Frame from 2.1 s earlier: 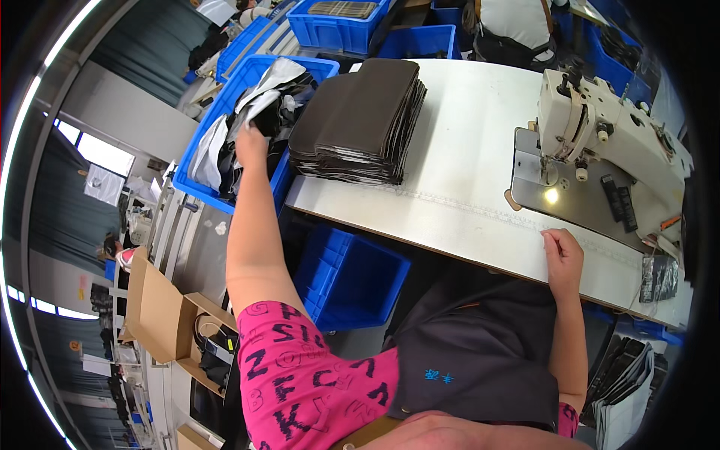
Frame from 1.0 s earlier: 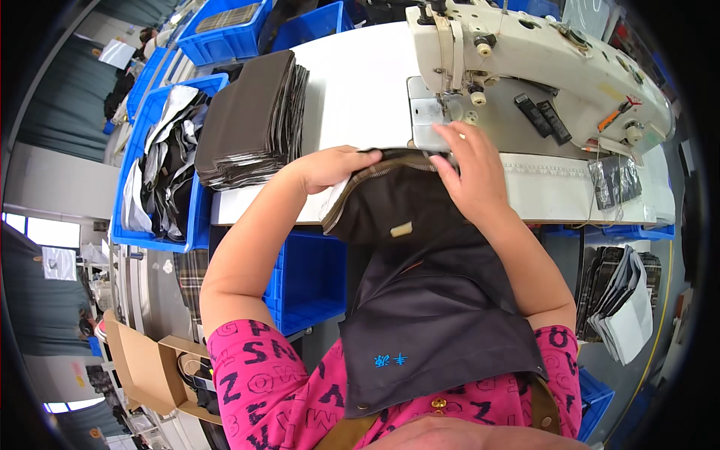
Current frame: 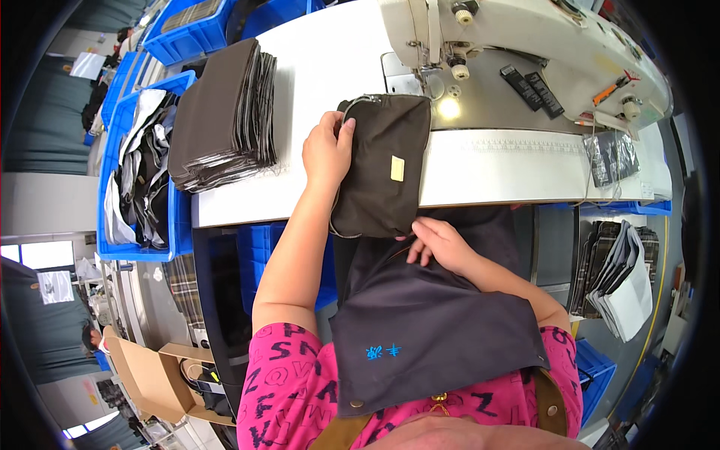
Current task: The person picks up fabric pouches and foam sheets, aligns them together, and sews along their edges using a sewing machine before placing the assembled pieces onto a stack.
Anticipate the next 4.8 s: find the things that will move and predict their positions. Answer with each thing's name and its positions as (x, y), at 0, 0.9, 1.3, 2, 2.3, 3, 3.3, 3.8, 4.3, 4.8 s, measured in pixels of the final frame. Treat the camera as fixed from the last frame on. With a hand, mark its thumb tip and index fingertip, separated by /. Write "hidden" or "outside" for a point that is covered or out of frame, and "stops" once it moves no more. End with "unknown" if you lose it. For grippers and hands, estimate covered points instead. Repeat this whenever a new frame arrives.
dark brown zippered pouch with gold label: (382, 166) (389, 180) (388, 178) (385, 169) (382, 170) (374, 169) (415, 179) (420, 185) hidden hidden
brown foam sheet with white backing: (221, 101) (221, 101) (221, 101) (221, 101) (221, 98) (198, 189) (340, 172) (344, 180) stops
left hand: (353, 123)/(340, 121) (405, 106)/(395, 97) (379, 107)/(370, 87) (240, 145)/(233, 138) (224, 139)/(221, 137) (71, 117)/(91, 87) (401, 100)/(399, 100) (403, 112)/(398, 108) stops
right hand: (411, 227)/(404, 236) (417, 170)/(418, 133) (421, 172)/(422, 130) (422, 160)/(422, 128) (422, 158)/(421, 128) (416, 159)/(417, 127) (414, 171)/(416, 136) (425, 185)/(421, 158) (430, 185)/(422, 152) (425, 156)/(420, 131)

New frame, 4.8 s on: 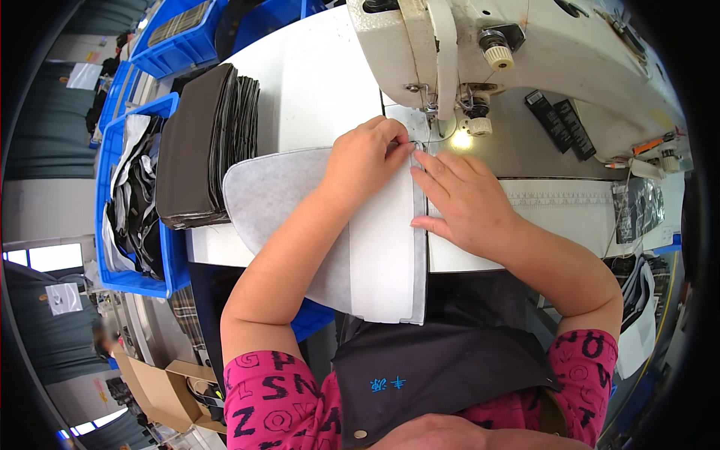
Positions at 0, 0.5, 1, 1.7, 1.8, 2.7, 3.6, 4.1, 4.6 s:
brown foam sheet with white backing: (340, 229) (343, 231) (347, 235) (348, 231) (349, 231) (361, 214) (367, 214) stops
left hand: (405, 148)/(396, 143) (400, 142)/(394, 142) (409, 152)/(402, 149) (408, 148)/(399, 146) (407, 149)/(400, 146) (420, 124)/(418, 117) (421, 124)/(423, 114) (421, 122)/(422, 113) (416, 130)/(416, 111)
right hand: (427, 206)/(422, 177) (435, 200)/(416, 178) (435, 215)/(416, 186) (433, 224)/(416, 181) (433, 225)/(416, 180) (451, 199)/(429, 154) (447, 198)/(429, 154) (447, 199)/(428, 154) (452, 201)/(429, 162)

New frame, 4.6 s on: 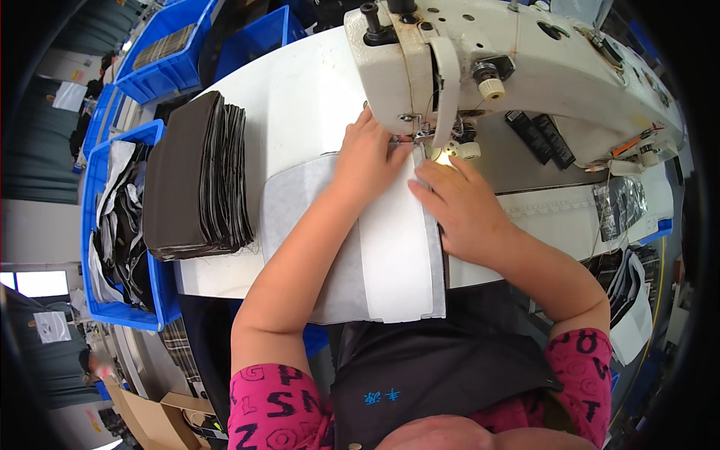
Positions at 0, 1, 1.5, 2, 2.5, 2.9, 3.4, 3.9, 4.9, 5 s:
dark brown zippered pouch with gold label: hidden (396, 291) hidden hidden hidden hidden hidden (418, 237) (415, 183) hidden
brown foam sheet with white backing: (358, 236) (344, 218) (348, 225) (348, 224) (351, 227) (349, 217) (347, 193) (344, 170) (337, 131) (340, 133)
left hand: (402, 154)/(402, 136) (360, 279)/(394, 243) (382, 292)/(414, 264) (387, 292)/(415, 269) (398, 295)/(426, 274) (400, 282)/(426, 261) (393, 256)/(427, 231) (392, 225)/(427, 202) (394, 177)/(416, 165) (400, 184)/(417, 173)
right hand: (441, 220)/(417, 184) (402, 262)/(407, 213) (424, 301)/(423, 295) (427, 306)/(428, 300) (440, 308)/(440, 301) (439, 299)/(440, 291) (441, 281)/(439, 268) (442, 250)/(438, 235) (443, 187)/(433, 175) (445, 178)/(436, 170)

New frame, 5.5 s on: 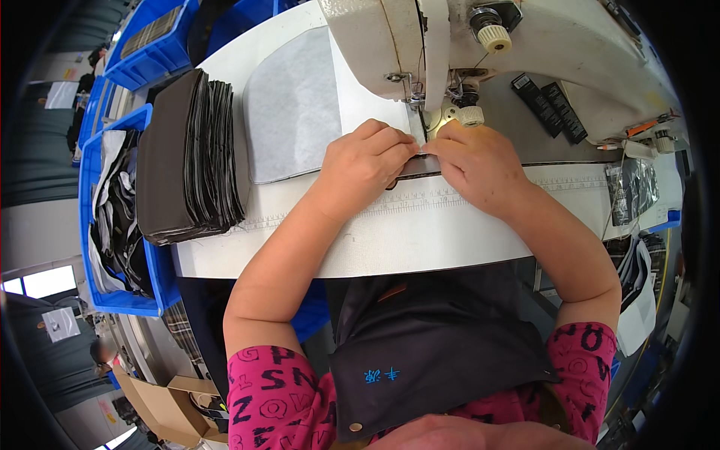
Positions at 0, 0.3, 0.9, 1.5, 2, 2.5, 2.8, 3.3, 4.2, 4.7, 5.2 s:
brown foam sheet with white backing: (328, 103) (327, 102) (315, 97) (307, 84) (300, 87) (295, 95) (299, 86) (345, 237) (668, 300) (640, 325) (640, 325)
left hand: (399, 157)/(413, 150) (401, 159)/(413, 152) (394, 151)/(412, 137) (381, 124)/(404, 107) (382, 122)/(403, 104) (380, 123)/(406, 106) (355, 120)/(359, 87) (354, 289)/(372, 256) (411, 297)/(429, 280) (386, 288)/(399, 268) (212, 196)/(181, 177)
right hand: (444, 159)/(434, 154) (444, 171)/(439, 163) (447, 166)/(430, 144) (446, 151)/(427, 132) (444, 147)/(423, 126) (443, 147)/(427, 129) (445, 152)/(430, 135) (423, 295)/(427, 285) (643, 312)/(642, 297) (613, 296)/(595, 294) (464, 196)/(459, 212)

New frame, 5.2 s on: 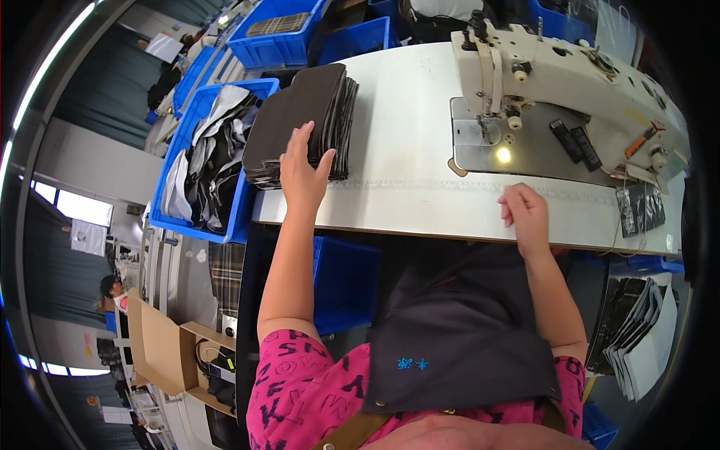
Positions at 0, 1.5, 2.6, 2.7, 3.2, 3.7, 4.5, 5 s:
dark brown zippered pouch with gold label: hidden (185, 124) (427, 210) (430, 211) (433, 214) (435, 217) hidden hidden
left hand: (331, 151)/(314, 128) (140, 142)/(148, 129) (454, 155)/(456, 144) (460, 155)/(457, 148) (456, 144)/(445, 144) (456, 151)/(448, 142) (315, 151)/(309, 147) (313, 155)/(307, 148)
right hand: (508, 192)/(504, 204) (484, 202)/(488, 206) (445, 232)/(449, 211) (446, 230)/(453, 207) (457, 227)/(465, 192) (463, 220)/(469, 187) unknown

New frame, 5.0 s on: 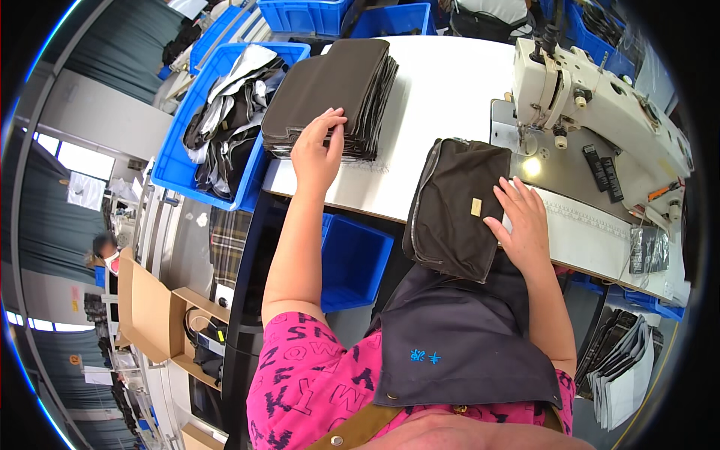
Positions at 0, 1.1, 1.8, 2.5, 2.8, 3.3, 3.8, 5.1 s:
dark brown zippered pouch with gold label: hidden (458, 209) (498, 198) (495, 224) (498, 225) hidden hidden hidden
brown foam sheet with white backing: (342, 88) (264, 73) (426, 198) (438, 198) (440, 197) (443, 195) (443, 200) (450, 196)
left hand: (345, 129)/(339, 120) (183, 106)/(192, 104) (494, 145)/(483, 142) (494, 155)/(488, 152) (491, 156)/(486, 152) (493, 155)/(485, 153) (492, 161)/(490, 159) (500, 150)/(496, 146)

